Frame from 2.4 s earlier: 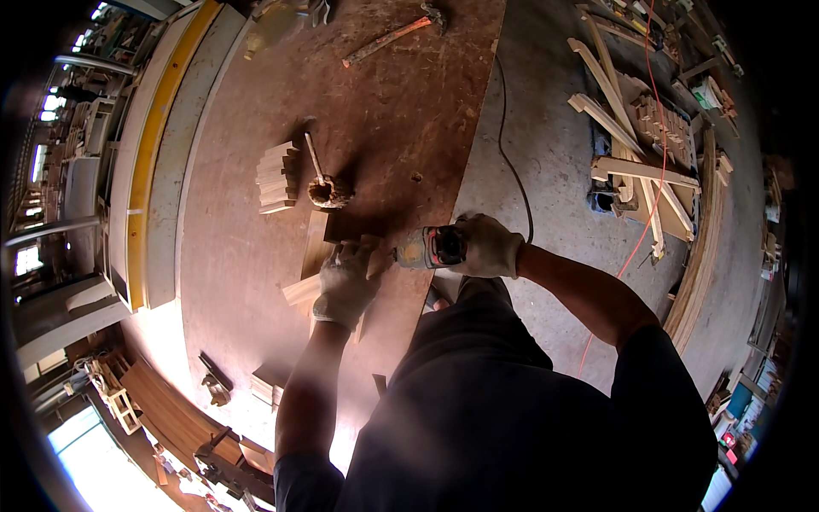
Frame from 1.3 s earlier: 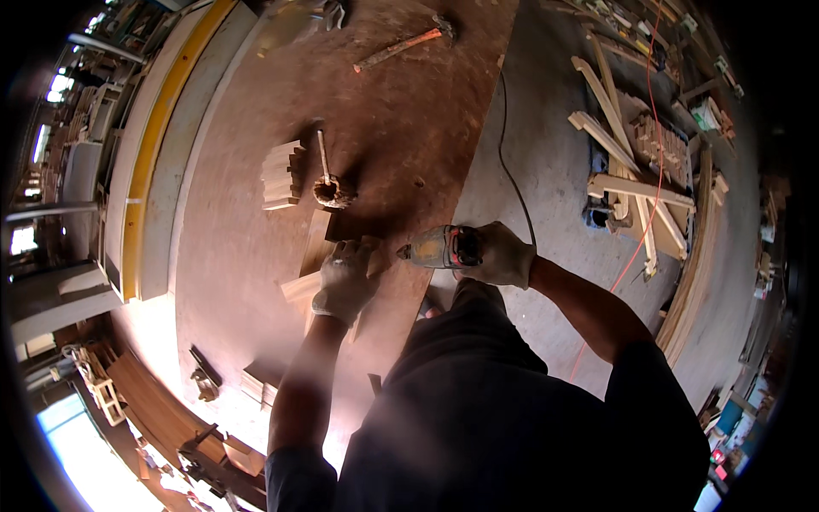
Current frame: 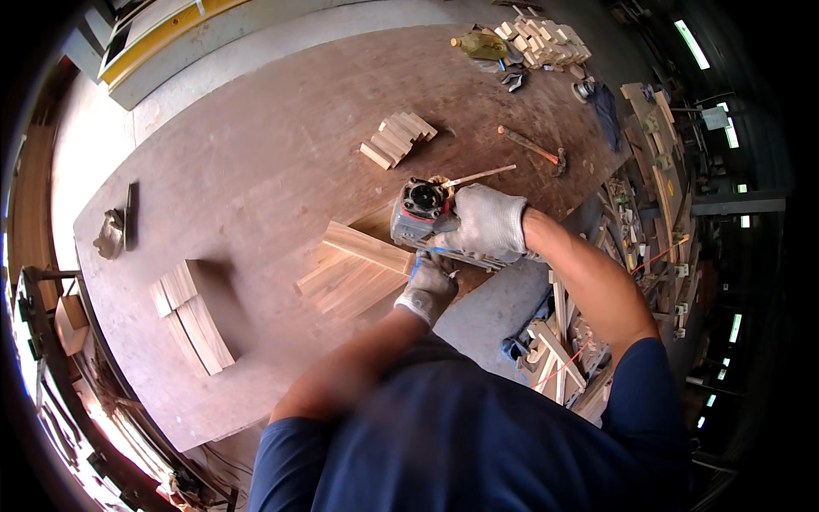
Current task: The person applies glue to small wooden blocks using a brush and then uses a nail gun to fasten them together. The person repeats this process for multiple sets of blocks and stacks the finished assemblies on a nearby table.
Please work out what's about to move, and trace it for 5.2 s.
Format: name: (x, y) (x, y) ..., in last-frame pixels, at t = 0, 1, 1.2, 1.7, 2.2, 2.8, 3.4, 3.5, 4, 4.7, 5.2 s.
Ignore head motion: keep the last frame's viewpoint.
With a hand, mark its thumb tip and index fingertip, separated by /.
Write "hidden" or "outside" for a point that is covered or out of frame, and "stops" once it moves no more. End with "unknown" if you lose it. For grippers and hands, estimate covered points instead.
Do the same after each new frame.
pneumatic nail gun: (442, 224) (422, 227) (419, 226) (420, 225) (415, 225) (415, 225) (471, 237) (496, 246) (496, 219) (491, 231) (491, 231)
wooden slat with attached block: (380, 252) (377, 252) (376, 250) (377, 251) (378, 251) (377, 251) (377, 251) (372, 250) (343, 251) (397, 248) (325, 296)
left hand: (452, 270)/(452, 251) (461, 270)/(471, 247) (463, 272)/(471, 245) (458, 271)/(464, 246) (446, 256)/(457, 237) (460, 267)/(468, 245) (449, 270)/(451, 259) (433, 275)/(440, 264) (400, 272)/(412, 241) (408, 268)/(408, 235) (321, 270)/(312, 259)
right hand: (439, 243)/(447, 231) (422, 245)/(430, 242) (421, 244)/(428, 237) (419, 243)/(439, 242) (416, 245)/(439, 242) (417, 247)/(438, 240) (474, 259)/(503, 247) (495, 271)/(527, 262) (496, 233)/(501, 214) (439, 308)/(448, 283) (432, 320)/(435, 289)

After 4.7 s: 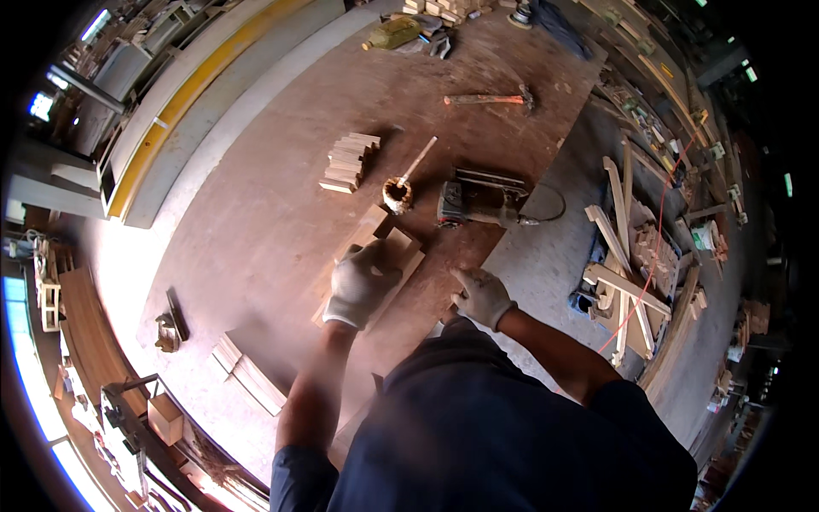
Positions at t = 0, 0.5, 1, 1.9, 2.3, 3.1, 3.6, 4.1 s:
wooden slat with attached block: (379, 260) (334, 324) (263, 354) (299, 339) (315, 349) (305, 334) (310, 341) (319, 319)
bunch of wooden slat-and-block assemblies: (247, 374) (247, 374) (247, 374) (297, 374) (316, 386) stops
left hand: (395, 274)/(386, 245) (320, 304)/(314, 297) (269, 354)/(239, 361) (327, 387)/(307, 405) (353, 402)/(331, 416) (360, 400)/(337, 408) (363, 401)/(342, 407) (353, 397)/(334, 403)
right hand: (454, 297)/(454, 270) (457, 310)/(449, 279) (463, 314)/(454, 287) (340, 367)/(341, 349) (356, 372)/(356, 350) (329, 353)/(332, 332) (290, 344)/(292, 316) (306, 313)/(311, 301)

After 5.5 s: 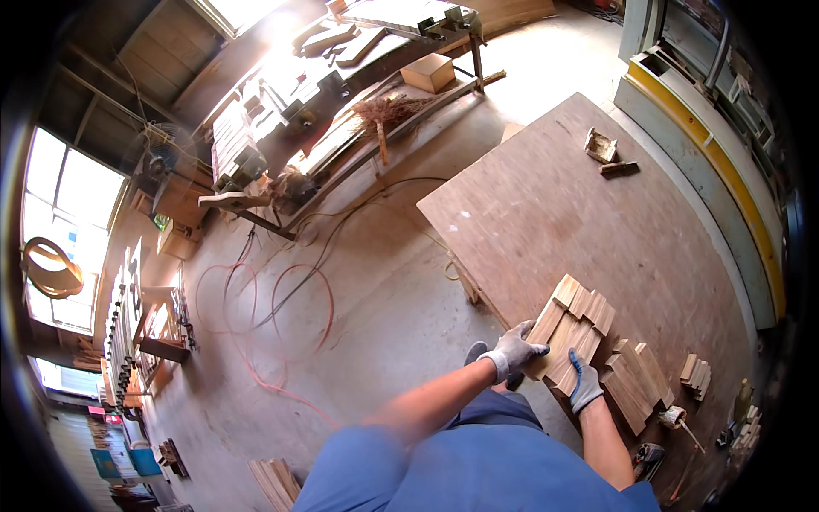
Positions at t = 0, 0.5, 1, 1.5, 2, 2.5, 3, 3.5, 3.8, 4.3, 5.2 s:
wooden slat with attached block: (587, 343) (538, 321) (364, 237) (297, 166) (272, 125) (254, 109) (246, 111) (243, 124) (243, 133) (244, 141) (236, 136)
bunch of wooden slat-and-block assemblies: (563, 333) (509, 311) (340, 242) (283, 182) (260, 140) (245, 121) (237, 125) (236, 138) (236, 146) (237, 154) (229, 147)
left hand: (548, 347)/(535, 323) (495, 336)/(486, 308) (344, 273)/(344, 256) (289, 211)/(285, 209) (264, 163)/(260, 165) (249, 141)/(250, 143) (236, 146)/(235, 148) (235, 157)/(234, 160) (234, 162)/(234, 167) (237, 171)/(235, 175) (234, 168)/(226, 170)
right hand: (572, 349)/(562, 347) (525, 337)/(525, 333) (380, 264)/(390, 258) (307, 193)/(320, 188) (279, 148)/(290, 147) (259, 125)/(269, 125) (246, 132)/(254, 134) (238, 141)/(251, 143) (243, 151)/(258, 153) (246, 162)/(257, 161) (249, 149)/(264, 148)

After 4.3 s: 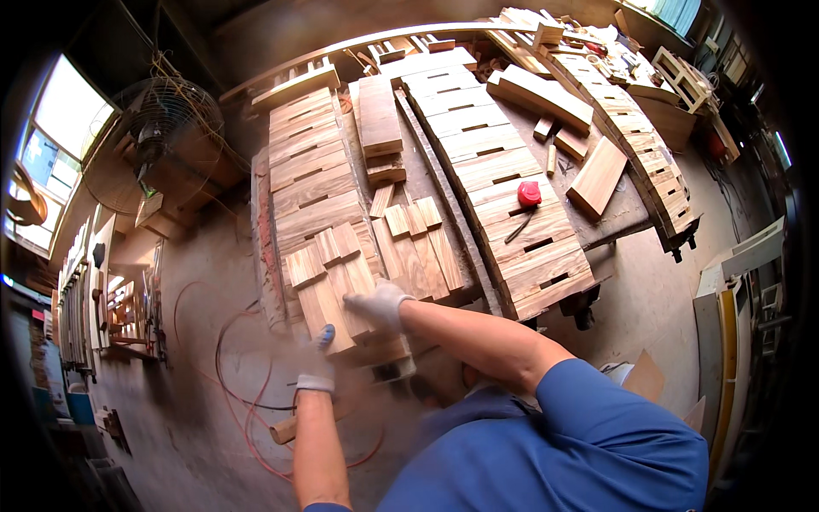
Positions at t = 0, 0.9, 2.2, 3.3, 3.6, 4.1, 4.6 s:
wooden clamp wrench with center hole: (289, 428) (289, 428) (318, 415) (318, 414) (319, 415) (340, 405) (337, 404)
left hand: (328, 329)/(316, 319) (334, 342)/(308, 329) (296, 409)/(284, 413) (290, 410)/(276, 412) (300, 415)/(282, 411) (312, 416)/(296, 399) (294, 400)/(293, 396)
right hand: (350, 314)/(362, 296) (378, 320)/(401, 314) (431, 413)/(443, 397) (445, 414)/(454, 399) (387, 434)/(397, 417) (380, 409)/(385, 379) (382, 413)/(372, 396)

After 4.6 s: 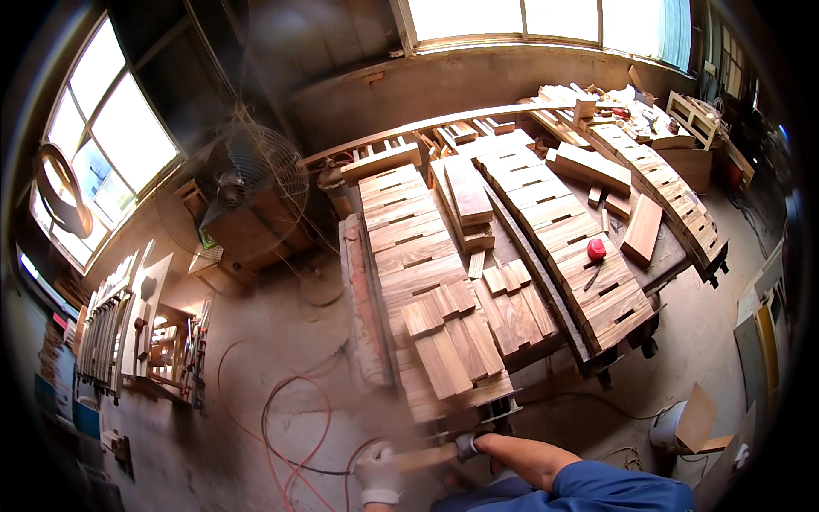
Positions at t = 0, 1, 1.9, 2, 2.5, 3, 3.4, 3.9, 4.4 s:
wooden clamp wrench with center hole: (422, 457) (417, 477) (548, 467) (550, 468) (546, 460) (545, 458) (541, 457) (529, 457) (511, 460)
left hand: (386, 449)/(383, 446) (380, 475)/(370, 473) (450, 445)/(452, 440) (445, 450)/(448, 446) (440, 449)/(435, 453) (430, 449)/(432, 447) (431, 446)/(444, 445) (438, 447)/(448, 444) (433, 450)/(442, 451)
right hand: (461, 467)/(449, 453) (473, 473)/(458, 465) (571, 486)/(579, 475) (573, 488)/(581, 477) (564, 487)/(577, 479) (565, 483)/(579, 474) (561, 482)/(576, 473) (564, 475)/(568, 462) (556, 466)/(553, 453)

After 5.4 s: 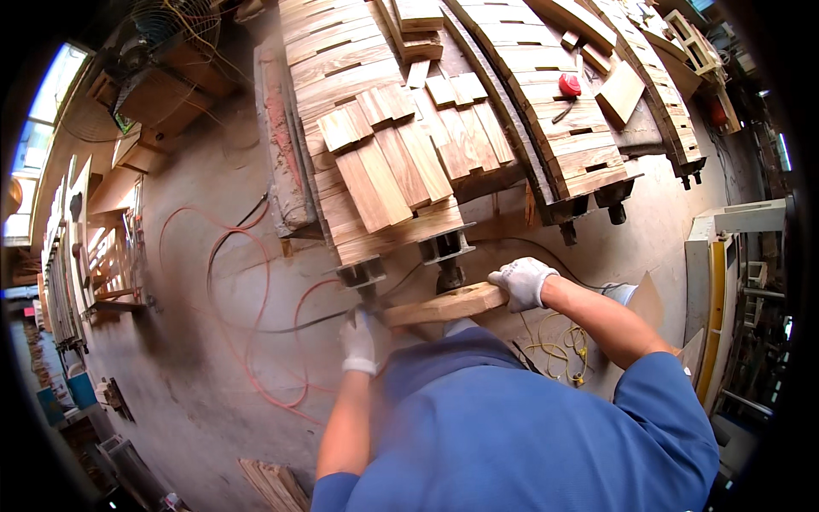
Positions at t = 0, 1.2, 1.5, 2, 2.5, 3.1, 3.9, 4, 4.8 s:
wooden clamp wrench with center hole: (443, 306) (446, 302) (443, 302) (457, 286) (471, 275) (473, 274) (486, 319) (529, 304) (573, 144)
left hand: (362, 309)/(358, 310) (394, 324)/(394, 322) (392, 326)/(389, 322) (395, 318)/(393, 315) (416, 270)/(408, 246) (470, 238)/(456, 232) stops
right hand: (512, 304)/(503, 286) (507, 285)/(495, 272) (502, 284)/(493, 271) (525, 268)/(520, 245) (506, 248)/(514, 250) (519, 216)/(513, 235) (430, 319)/(437, 298) (464, 305)/(472, 286) (504, 221)/(498, 200)

